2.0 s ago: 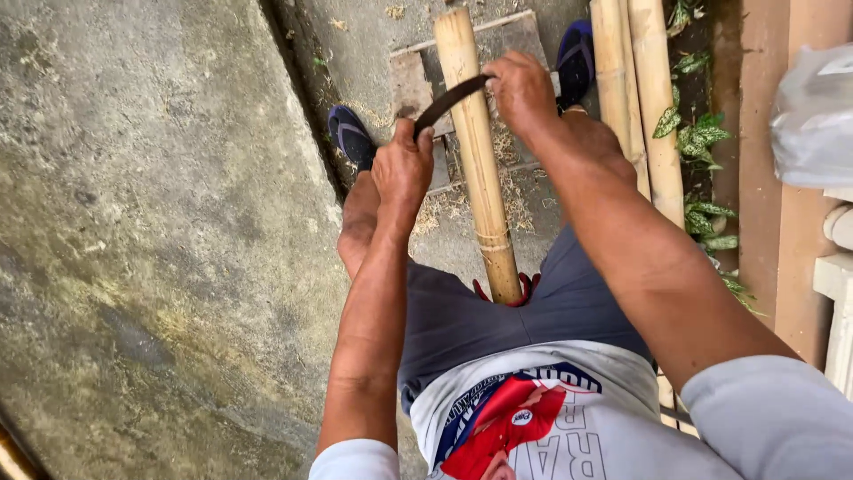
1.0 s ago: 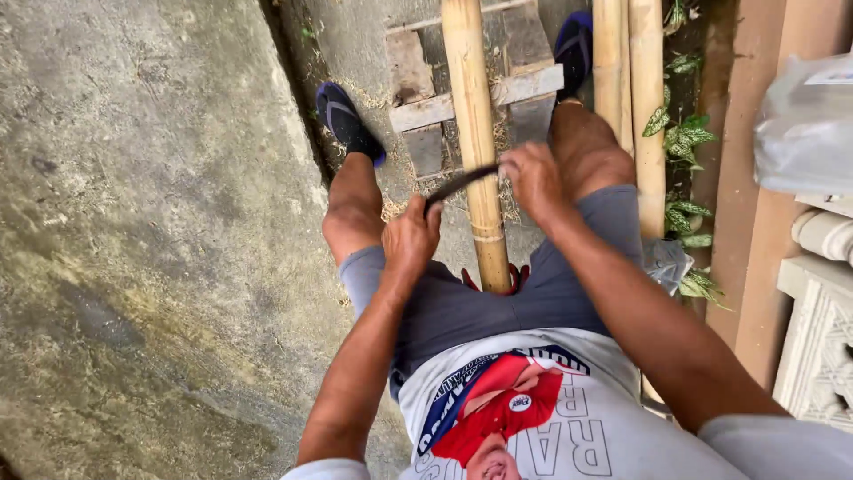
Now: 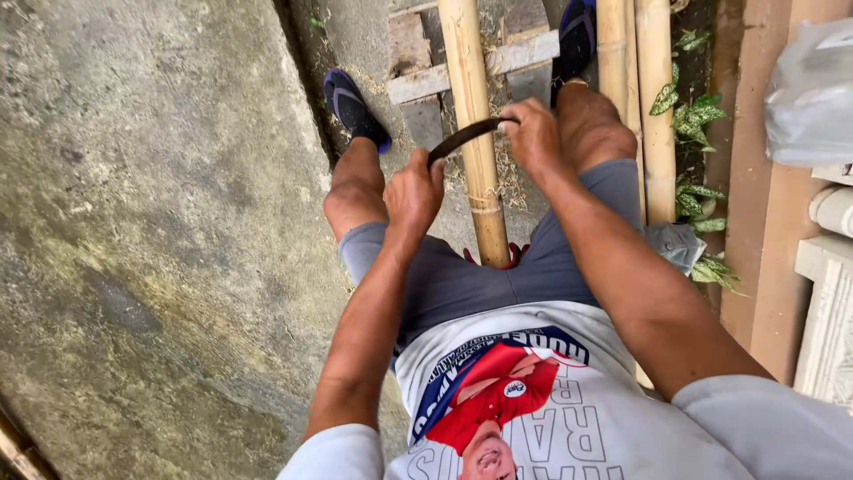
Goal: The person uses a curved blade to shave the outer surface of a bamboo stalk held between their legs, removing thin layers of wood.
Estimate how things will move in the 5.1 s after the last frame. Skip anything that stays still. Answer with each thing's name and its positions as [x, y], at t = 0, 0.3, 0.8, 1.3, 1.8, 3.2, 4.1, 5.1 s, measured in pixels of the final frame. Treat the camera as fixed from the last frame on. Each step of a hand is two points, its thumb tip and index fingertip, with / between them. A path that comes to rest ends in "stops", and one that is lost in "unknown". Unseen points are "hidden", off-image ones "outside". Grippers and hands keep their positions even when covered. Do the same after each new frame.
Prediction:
curved dark blade: [460, 137] [473, 202] [414, 26] [433, 106] [451, 190] [429, 65] [435, 96] [455, 178]
left hand: [441, 168]/[427, 172] [459, 218]/[444, 220] [399, 54]/[391, 63] [418, 124]/[407, 131] [435, 203]/[423, 207] [406, 74]/[394, 82] [419, 113]/[402, 121] [438, 191]/[423, 194]
right hand: [504, 132]/[504, 126] [514, 195]/[515, 189] [472, 5]/outside [494, 90]/[494, 79] [506, 183]/[506, 177] [492, 55]/[491, 44] [493, 87]/[496, 74] [513, 173]/[512, 164]

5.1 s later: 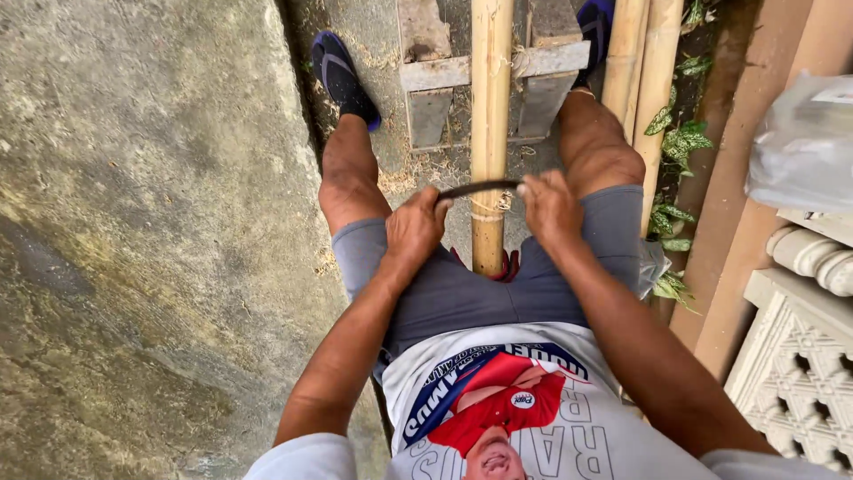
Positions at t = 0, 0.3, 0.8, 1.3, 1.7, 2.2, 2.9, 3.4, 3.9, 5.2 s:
curved dark blade: [468, 188] [469, 113] [466, 125] [468, 142] [471, 129] [434, 157] [432, 149] [395, 130] [399, 112] [416, 123]
left hand: [451, 200]/[435, 200] [446, 135]/[430, 136] [447, 140]/[431, 142] [451, 168]/[435, 170] [456, 158]/[441, 159] [429, 185]/[427, 196] [427, 190]/[428, 197] [406, 172]/[406, 178] [403, 158]/[404, 159] [418, 164]/[418, 166]
right hand: [523, 190]/[524, 181] [530, 119]/[529, 112] [525, 129]/[523, 122] [521, 138]/[520, 127] [516, 127]/[512, 120] [485, 178]/[515, 155] [526, 166]/[521, 175] [520, 165]/[557, 110] [459, 131]/[485, 76] [530, 89]/[538, 93]

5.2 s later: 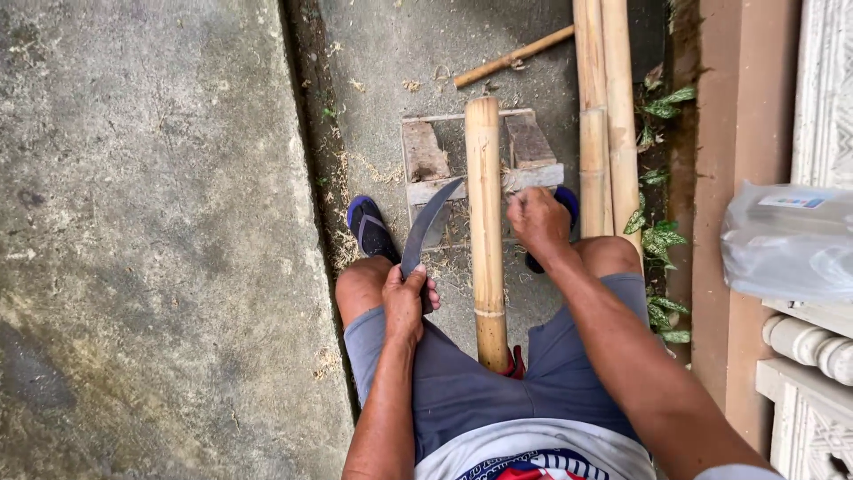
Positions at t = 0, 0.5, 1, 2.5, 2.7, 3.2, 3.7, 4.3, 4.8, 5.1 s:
curved dark blade: [420, 228] [425, 229] [422, 216] [469, 186] [470, 228] [469, 259] [464, 143] [467, 210] [452, 235] [452, 134]
short thick bamboo stalk: [486, 235] [484, 233] [490, 214] [482, 206] stops
left hand: [421, 264]/[422, 266] [425, 268]/[424, 269] [423, 257]/[422, 260] [454, 199]/[440, 202] [452, 242]/[439, 243] [451, 275]/[438, 274] [445, 155]/[433, 163] [451, 221]/[435, 225] [439, 250]/[424, 251] [438, 154]/[427, 159]
right hand: [518, 197]/[525, 201] [467, 297]/[490, 280] [477, 294]/[479, 273] [517, 179]/[518, 176] [518, 223]/[518, 219] [516, 258]/[517, 251] [511, 137]/[515, 131] [513, 204]/[515, 206] [504, 229]/[503, 222] [499, 113]/[501, 110]

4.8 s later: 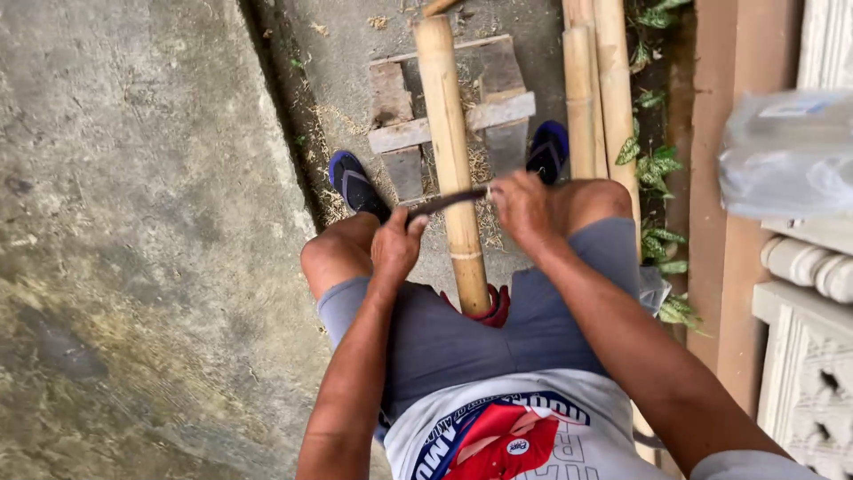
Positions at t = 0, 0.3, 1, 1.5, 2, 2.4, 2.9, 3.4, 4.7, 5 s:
curved dark blade: [439, 204] [431, 91] [440, 233] [440, 73] [436, 98] [438, 79] [444, 142] [443, 108] [446, 174] [449, 164]
left hand: [425, 220]/[411, 221] [416, 115]/[407, 121] [427, 243]/[416, 244] [421, 97]/[406, 105] [417, 121]/[405, 130] [419, 103]/[402, 116] [422, 162]/[410, 167] [425, 135]/[410, 136] [427, 190]/[414, 193] [432, 192]/[417, 195]
right hand: [494, 195]/[493, 187] [485, 62]/[486, 58] [501, 225]/[501, 219] [503, 56]/[499, 49] [502, 88]/[502, 84] [496, 70]/[498, 60] [506, 128]/[505, 124] [506, 102]/[509, 105] [505, 165]/[503, 167] [510, 166]/[508, 164]

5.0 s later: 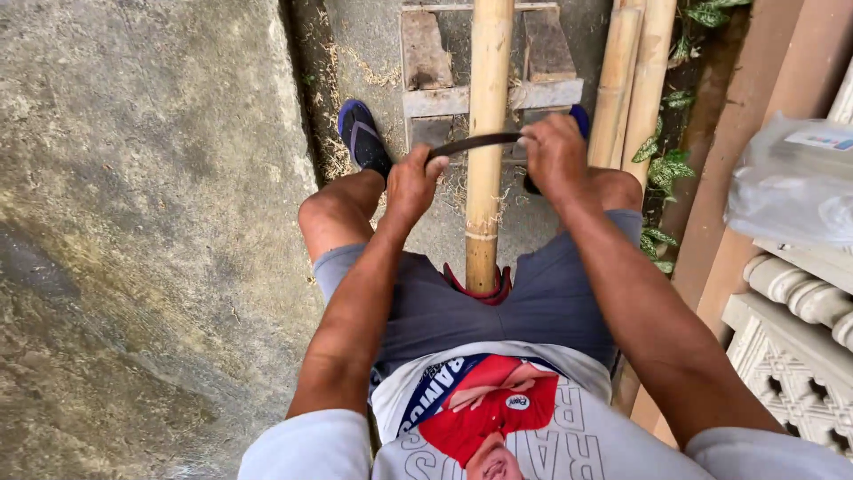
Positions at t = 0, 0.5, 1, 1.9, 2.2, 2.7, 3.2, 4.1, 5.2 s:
curved dark blade: [465, 144] [467, 160] [469, 201] [474, 130] [472, 95] [479, 14] outside [477, 210] [472, 191]
left hand: [444, 171]/[428, 173] [447, 175]/[432, 178] [452, 210]/[438, 208] [452, 148]/[439, 142] [455, 114]/[439, 113] [459, 23]/[440, 35] [460, 14]/[440, 23] [459, 221]/[444, 218] [454, 207]/[444, 202]
right hand: [530, 153]/[529, 151] [529, 152]/[529, 153] [525, 192]/[524, 193] [541, 124]/[544, 127] [542, 88]/[539, 80] outside outside [535, 198]/[534, 196] [529, 192]/[535, 181]

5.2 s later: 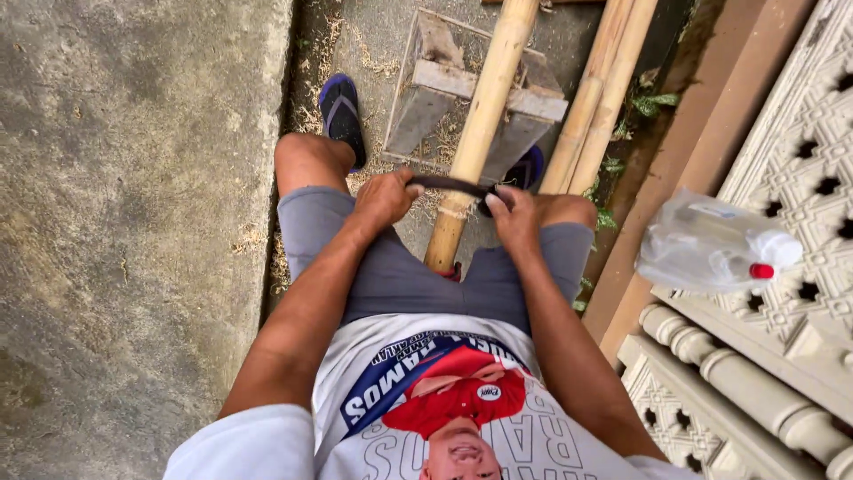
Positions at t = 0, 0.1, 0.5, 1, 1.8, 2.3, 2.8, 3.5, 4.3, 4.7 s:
curved dark blade: [441, 183] [448, 167] [444, 142] [437, 190] [446, 170] [440, 187] [441, 174] [443, 163] [436, 203] [409, 128]
left hand: [423, 190]/[413, 185] [426, 175]/[417, 167] [420, 154]/[410, 141] [422, 194]/[411, 188] [426, 184]/[416, 178] [421, 184]/[414, 174] [419, 185]/[408, 179] [421, 176]/[407, 173] [420, 199]/[409, 194] [385, 161]/[383, 170]
right hand: [490, 199]/[497, 191] [487, 190]/[494, 174] [492, 174]/[492, 169] [486, 198]/[485, 186] [490, 182]/[491, 175] [489, 202]/[490, 196] [489, 201]/[489, 200] [496, 195]/[494, 191] [486, 211]/[486, 212] [442, 189]/[481, 177]

